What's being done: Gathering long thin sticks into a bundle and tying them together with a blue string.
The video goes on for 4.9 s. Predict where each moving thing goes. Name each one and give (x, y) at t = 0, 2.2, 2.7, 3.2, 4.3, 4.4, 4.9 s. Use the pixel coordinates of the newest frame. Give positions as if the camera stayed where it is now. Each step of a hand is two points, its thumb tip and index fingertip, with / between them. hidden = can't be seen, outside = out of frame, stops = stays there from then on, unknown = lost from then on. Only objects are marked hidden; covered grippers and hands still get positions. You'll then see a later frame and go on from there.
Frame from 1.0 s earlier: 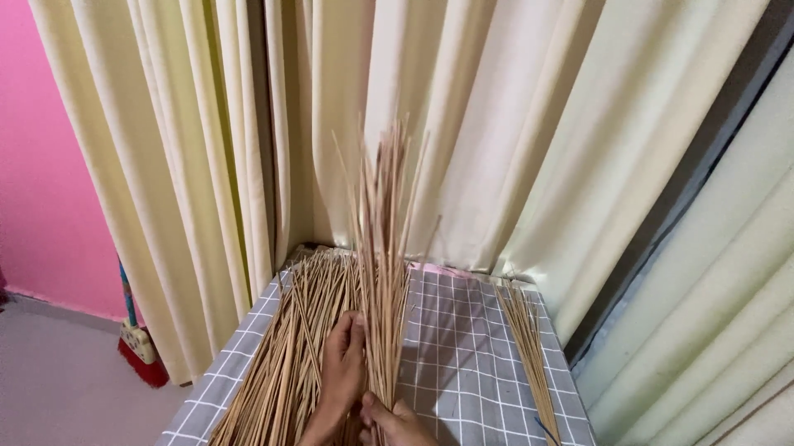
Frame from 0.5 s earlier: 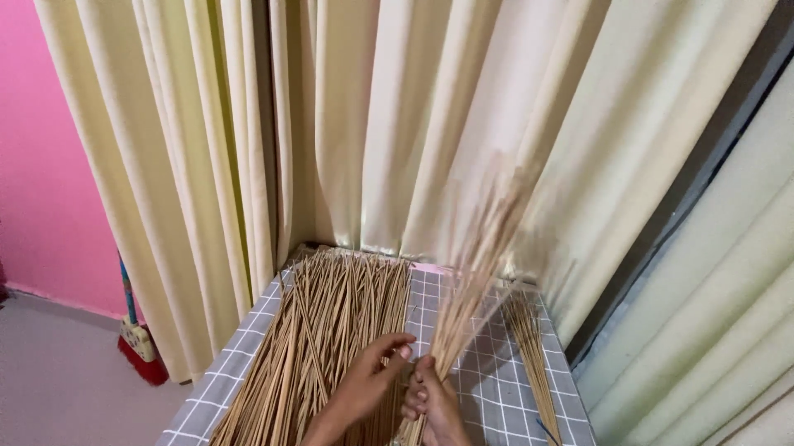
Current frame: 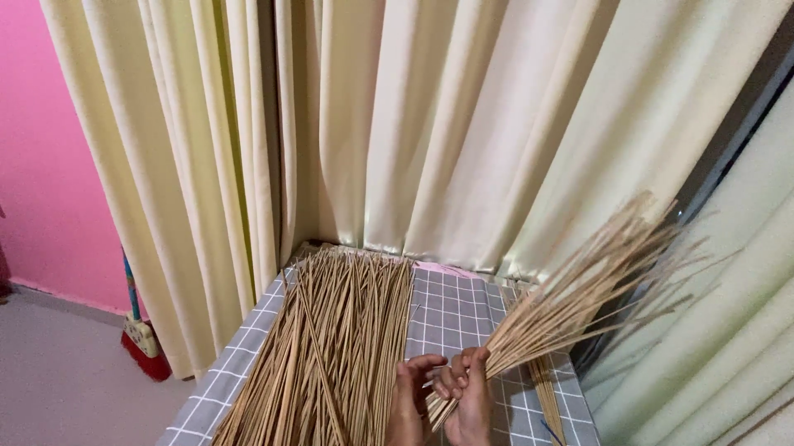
bundle of long thin sticks: (552, 316) (443, 269) (493, 258) (490, 270) (437, 309) stops
left hand: (395, 364)/(441, 360) (459, 356)/(450, 319) (476, 354)/(470, 363) (477, 352)/(476, 331) (368, 381)/(351, 373) (366, 380)/(351, 377) (367, 351)/(371, 352)

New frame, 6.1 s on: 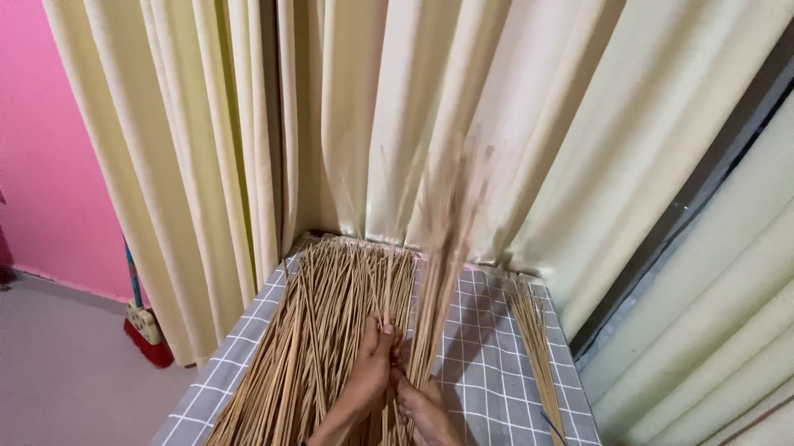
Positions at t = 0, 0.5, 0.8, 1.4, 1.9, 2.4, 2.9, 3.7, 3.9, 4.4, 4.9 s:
bundle of long thin sticks: (434, 301) (431, 294) (419, 291) (420, 297) (404, 295) (447, 308) (438, 305) (431, 305) (430, 305) (426, 307) (420, 299)
left hand: (390, 323)/(398, 319) (397, 328)/(407, 343) (403, 328)/(409, 320) (415, 334)/(403, 316) (418, 337)/(394, 324) (375, 375)/(349, 364) (361, 365)/(354, 374) (360, 357)/(347, 367) (355, 350)/(351, 366) (356, 334)/(361, 339) (392, 329)/(405, 328)
right hand: (393, 379)/(395, 370) (395, 369)/(389, 379) (392, 372)/(391, 375) (393, 376)/(384, 382) (391, 375)/(391, 382) (416, 361)/(428, 385) (410, 361)/(423, 389) (403, 361)/(409, 381) (403, 363)/(400, 373) (403, 364)/(410, 395) (388, 371)/(416, 361)

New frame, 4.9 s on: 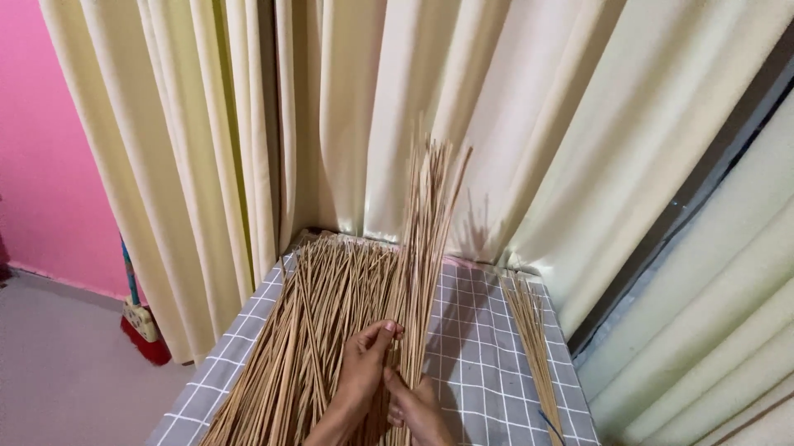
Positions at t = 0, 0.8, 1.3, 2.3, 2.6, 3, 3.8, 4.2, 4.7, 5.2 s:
bundle of long thin sticks: (418, 297) (431, 293) (444, 292) (451, 297) (448, 297) (439, 300) (426, 289) (432, 288) (431, 300) (448, 295)
left hand: (390, 328)/(404, 327) (408, 337)/(410, 323) (412, 333)/(393, 292) (361, 365)/(346, 381) (355, 355)/(348, 379) (369, 351)/(371, 361) (397, 337)/(405, 338) (401, 336)/(409, 332) (378, 336)/(374, 339) (354, 374)/(332, 378)
right hand: (386, 370)/(414, 359) (392, 376)/(392, 359) (412, 359)/(404, 367) (409, 356)/(397, 367) (404, 356)/(411, 386) (402, 362)/(419, 364) (387, 373)/(429, 381) (388, 369)/(378, 376) (396, 370)/(406, 392) (405, 365)/(420, 388)

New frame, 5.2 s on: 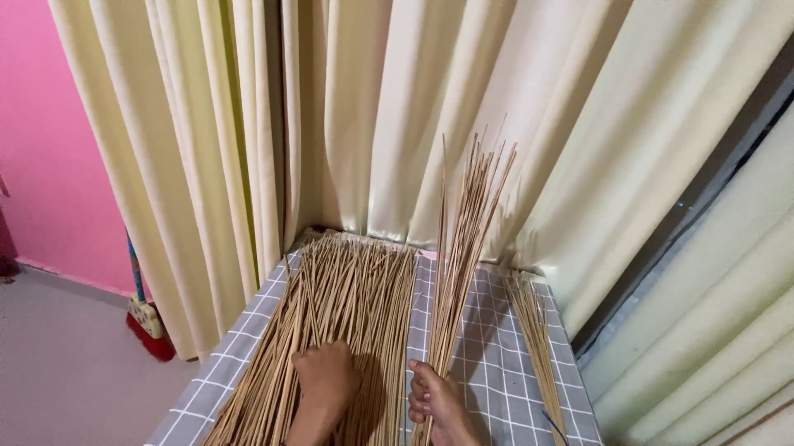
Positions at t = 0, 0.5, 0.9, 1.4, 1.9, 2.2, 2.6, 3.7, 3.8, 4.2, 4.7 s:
bundle of long thin sticks: (453, 295) (449, 296) (417, 298) (426, 286) (432, 295) (414, 290) (403, 285) (452, 302) (448, 301) (443, 304) (439, 299)
left hand: (358, 373)/(337, 376) (370, 352)/(362, 366) (395, 331)/(404, 332) (407, 334)/(411, 336) (402, 331)/(406, 336) (391, 324)/(395, 328) (411, 343)/(419, 353) (371, 376)/(339, 361) (359, 365)/(339, 367) (360, 354)/(352, 363) (389, 334)/(392, 337)
right hand: (410, 365)/(424, 388) (404, 364)/(421, 387) (395, 365)/(402, 374) (393, 372)/(400, 373) (389, 373)/(384, 365) (373, 389)/(368, 407) (379, 411)/(400, 423) (413, 369)/(429, 385) (410, 373)/(422, 387) (409, 375)/(410, 384) (400, 368)/(410, 390)

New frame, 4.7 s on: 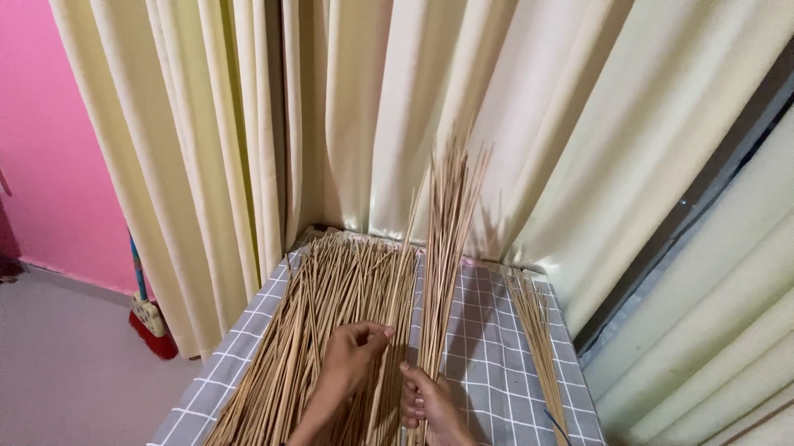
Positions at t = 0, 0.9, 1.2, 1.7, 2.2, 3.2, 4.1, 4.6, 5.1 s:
bundle of long thin sticks: (440, 297) (444, 294) (424, 294) (406, 280) (388, 270) (420, 261) (440, 294) (438, 297) (427, 296)
left hand: (391, 332)/(394, 336) (416, 344)/(418, 340) (418, 338)/(433, 348) (433, 361)/(423, 359) (424, 334)/(411, 365) (448, 341)/(431, 371) (370, 374)/(355, 372) (377, 363)/(369, 372) (349, 343)/(354, 358)
right hand: (401, 366)/(411, 388) (401, 366)/(391, 375) (398, 383)/(392, 390) (388, 400)/(391, 406) (370, 399)/(378, 402) (391, 385)/(388, 391) (408, 363)/(411, 386) (405, 361)/(409, 387) (396, 366)/(401, 389)

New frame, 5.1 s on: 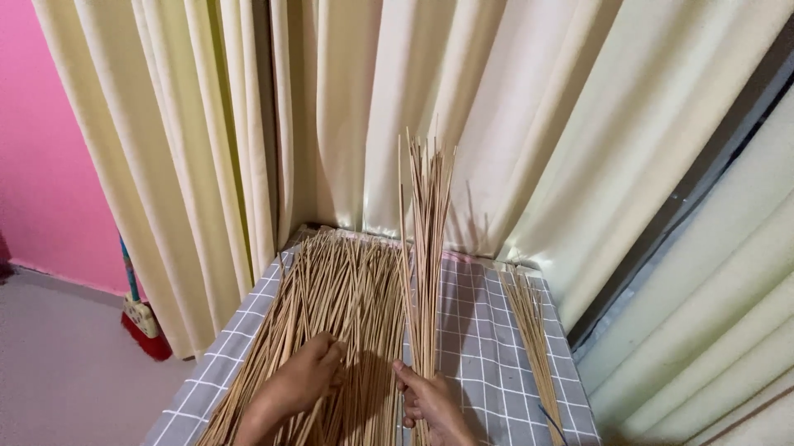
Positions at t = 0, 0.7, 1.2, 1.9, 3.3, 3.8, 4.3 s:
bundle of long thin sticks: (423, 295) (435, 296) (436, 278) (426, 279) (502, 257) (484, 249) (407, 240)
left hand: (344, 343)/(350, 358) (368, 327)/(378, 343) (406, 341)/(408, 348) (443, 343)/(411, 314) (497, 342)/(469, 353) (482, 344)/(461, 356) (442, 316)/(432, 340)
right hand: (393, 365)/(397, 389) (400, 354)/(390, 357) (405, 353)/(432, 370) (387, 390)/(381, 385) unknown

